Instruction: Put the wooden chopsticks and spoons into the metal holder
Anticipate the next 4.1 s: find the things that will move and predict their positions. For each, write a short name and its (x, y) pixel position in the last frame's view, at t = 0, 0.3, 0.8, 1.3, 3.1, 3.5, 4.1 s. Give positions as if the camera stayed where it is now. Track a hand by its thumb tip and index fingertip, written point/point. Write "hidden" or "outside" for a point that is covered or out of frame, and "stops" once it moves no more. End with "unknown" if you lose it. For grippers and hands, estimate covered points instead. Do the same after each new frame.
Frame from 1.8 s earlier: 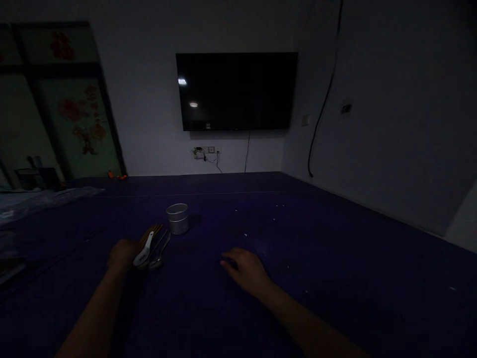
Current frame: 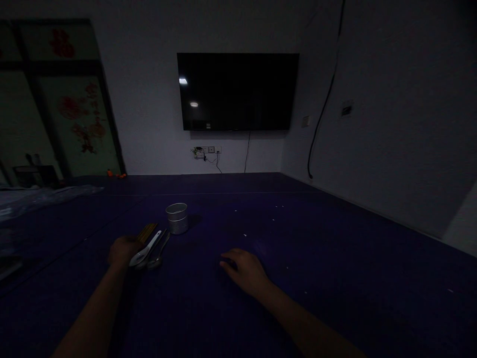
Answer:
bundle of wooden chopsticks: (140, 241) (140, 241) (140, 242) (140, 242) hidden (128, 243) (135, 202)

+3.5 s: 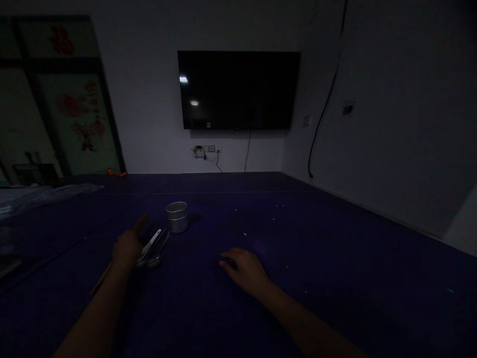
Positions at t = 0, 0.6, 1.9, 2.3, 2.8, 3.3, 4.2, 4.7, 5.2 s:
bundle of wooden chopsticks: (128, 242) (135, 200) (223, 232) (221, 231) (212, 250) (212, 253) stops
left hand: (138, 243)/(134, 240) (145, 205)/(142, 198) (226, 240)/(230, 236) (225, 239)/(229, 244) (220, 248)/(217, 255) (223, 248)/(222, 261) (213, 250)/(210, 261) (213, 250)/(208, 261) (211, 251)/(205, 264)
right hand: (221, 263)/(217, 257) (221, 261)/(218, 254) (230, 258)/(222, 263) (228, 257)/(222, 264) (220, 258)/(220, 245) (209, 297)/(210, 251) (210, 288)/(203, 266) (212, 282)/(206, 273) (212, 280)/(206, 265)

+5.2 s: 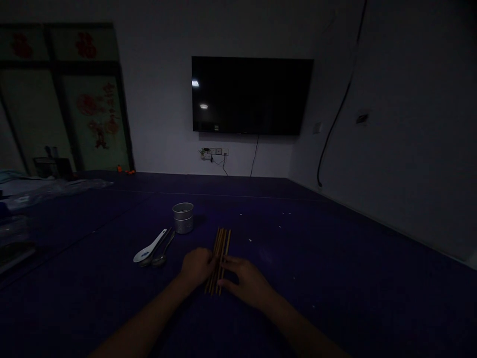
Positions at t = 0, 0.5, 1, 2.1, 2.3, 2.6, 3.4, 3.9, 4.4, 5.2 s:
left hand: (217, 255)/(210, 268) (216, 256)/(211, 264) (216, 254)/(210, 260) (215, 254)/(215, 254) (215, 253)/(215, 253) (215, 254)/(214, 257) (214, 253)/(214, 248) stops
right hand: (218, 285)/(212, 269) (219, 284)/(212, 265) (219, 284)/(214, 263) (217, 287)/(214, 260) (214, 299)/(213, 260) (215, 303)/(213, 261) (215, 301)/(213, 262) (215, 301)/(214, 263) (215, 302)/(214, 263) (215, 308)/(213, 260)

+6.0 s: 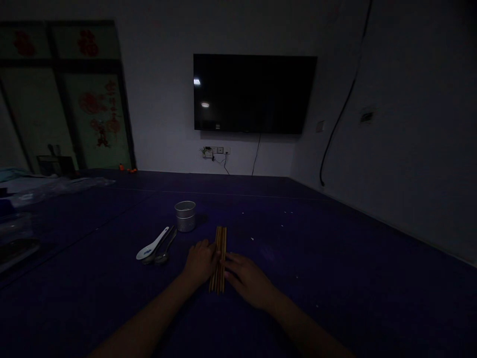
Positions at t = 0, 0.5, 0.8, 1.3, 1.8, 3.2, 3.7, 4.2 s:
left hand: (218, 252)/(217, 252) (218, 252)/(219, 252) (219, 254)/(220, 256) (220, 256)/(222, 260) (223, 261)/(225, 265) (224, 257)/(221, 259) (227, 257)/(224, 259) (216, 248)/(214, 252)

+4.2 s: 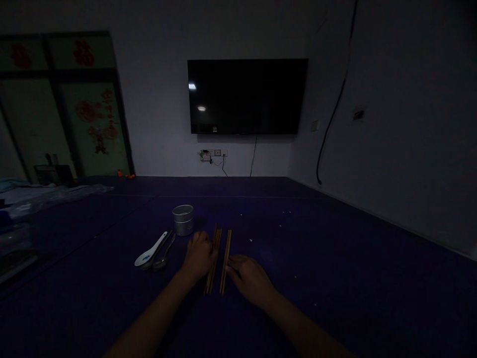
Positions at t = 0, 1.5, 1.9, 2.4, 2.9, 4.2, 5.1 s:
right hand: (225, 269)/(221, 270) (222, 277)/(216, 259) (222, 278)/(215, 259) (222, 278)/(214, 259) (221, 279)/(214, 259) stops

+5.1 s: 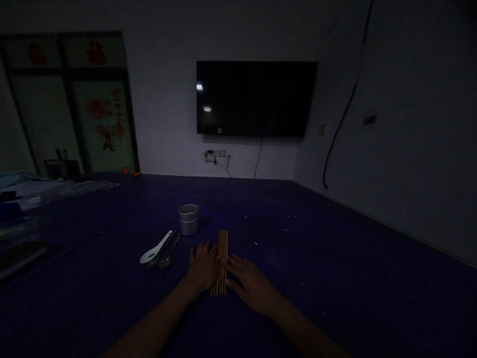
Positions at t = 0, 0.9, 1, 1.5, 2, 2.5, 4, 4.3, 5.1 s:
left hand: (218, 256)/(216, 248) (217, 256)/(217, 244) (217, 256)/(217, 245) (217, 255)/(218, 245) (217, 256)/(218, 245) (217, 257)/(218, 245) (218, 255)/(217, 245) (221, 255)/(221, 245) (228, 265)/(231, 265)
right hand: (224, 283)/(220, 262) (224, 285)/(220, 264) (224, 285)/(220, 264) (225, 286)/(220, 265) (224, 287)/(219, 263) (225, 286)/(219, 263) (225, 285)/(220, 263) (226, 283)/(220, 267) (236, 272)/(226, 274)

